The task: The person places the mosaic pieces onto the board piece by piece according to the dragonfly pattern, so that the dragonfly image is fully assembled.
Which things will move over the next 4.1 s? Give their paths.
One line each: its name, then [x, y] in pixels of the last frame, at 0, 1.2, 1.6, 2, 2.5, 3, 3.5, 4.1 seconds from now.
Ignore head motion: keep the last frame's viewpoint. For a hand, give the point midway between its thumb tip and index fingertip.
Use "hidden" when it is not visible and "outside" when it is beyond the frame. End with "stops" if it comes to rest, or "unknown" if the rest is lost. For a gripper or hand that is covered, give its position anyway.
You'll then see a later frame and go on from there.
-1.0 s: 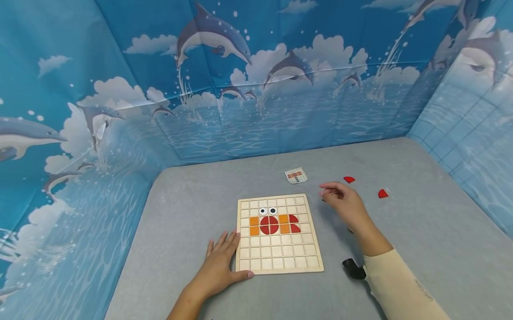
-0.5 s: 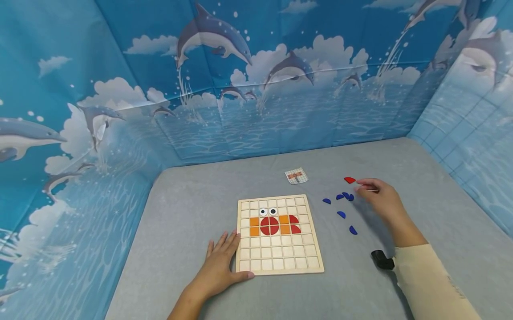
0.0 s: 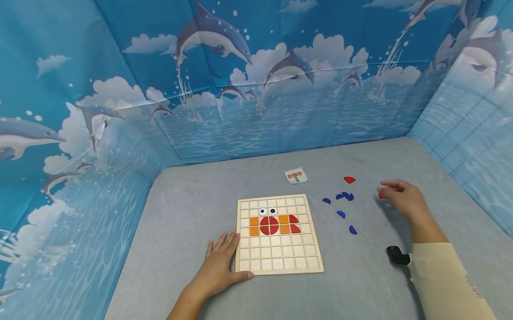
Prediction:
red quarter-circle mosaic piece: [381, 196] [383, 193] [381, 192] [379, 190] [356, 191] [330, 194] [309, 194] [279, 200]
right hand: [387, 185] [392, 193] [392, 196] [389, 192] [361, 187] [340, 192] [317, 191] [286, 198]

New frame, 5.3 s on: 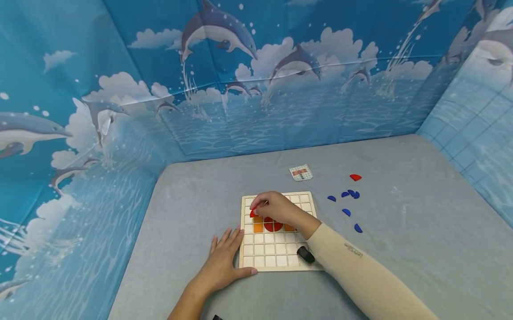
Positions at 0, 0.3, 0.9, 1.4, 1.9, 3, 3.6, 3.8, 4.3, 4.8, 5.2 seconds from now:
right hand: [261, 211] [259, 213] [258, 213] [257, 216] [258, 217] [261, 198] [282, 186] [293, 182] [327, 171] [353, 167] [366, 170]

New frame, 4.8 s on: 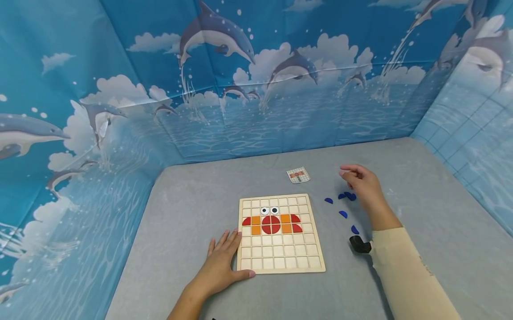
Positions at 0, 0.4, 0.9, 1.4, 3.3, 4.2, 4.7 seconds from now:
red quarter-circle mosaic piece: [352, 179] [352, 179] [351, 179] [352, 180] [316, 189] [272, 209] [254, 216]
right hand: [350, 169] [362, 172] [363, 179] [362, 181] [327, 186] [282, 205] [266, 213]

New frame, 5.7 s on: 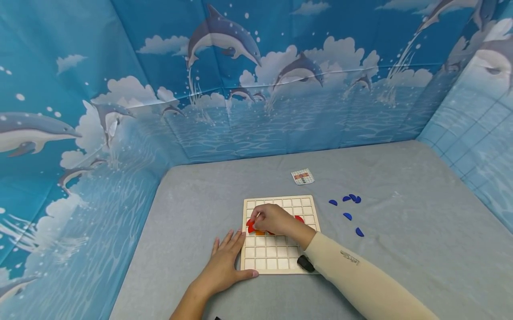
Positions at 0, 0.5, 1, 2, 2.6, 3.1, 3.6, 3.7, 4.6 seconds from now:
right hand: [262, 225] [262, 227] [260, 229] [261, 219] [283, 196] [318, 182] [348, 185] [353, 186] [367, 227]

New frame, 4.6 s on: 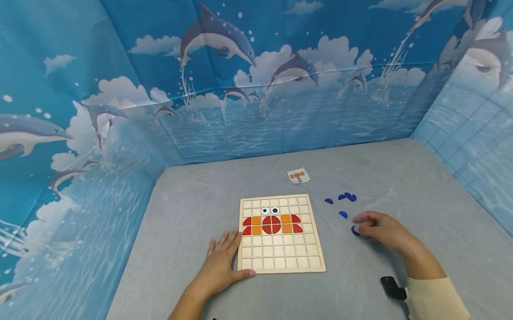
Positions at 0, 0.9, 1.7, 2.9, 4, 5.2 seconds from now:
blue semicircle mosaic piece: [354, 230] [355, 230] [328, 219] [275, 232] [268, 235] [270, 238]
right hand: [363, 225] [364, 230] [335, 218] [283, 234] [274, 237] [284, 219]

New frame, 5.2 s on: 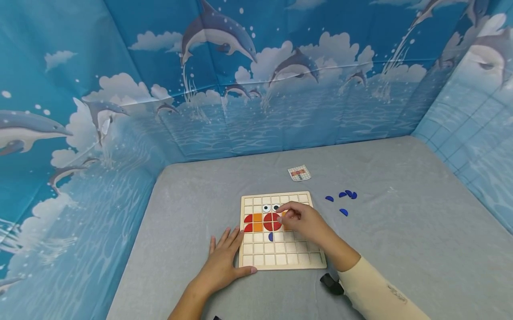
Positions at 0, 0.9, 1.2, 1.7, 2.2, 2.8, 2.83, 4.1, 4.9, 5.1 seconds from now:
blue semicircle mosaic piece: [344, 212] [344, 212] [344, 212] [344, 211] [344, 209] [344, 209] [344, 209] [323, 206] [291, 223] [285, 226]
right hand: [287, 217] [340, 194] [348, 197] [352, 206] [352, 208] [353, 211] [353, 211] [329, 206] [297, 223] [293, 225]

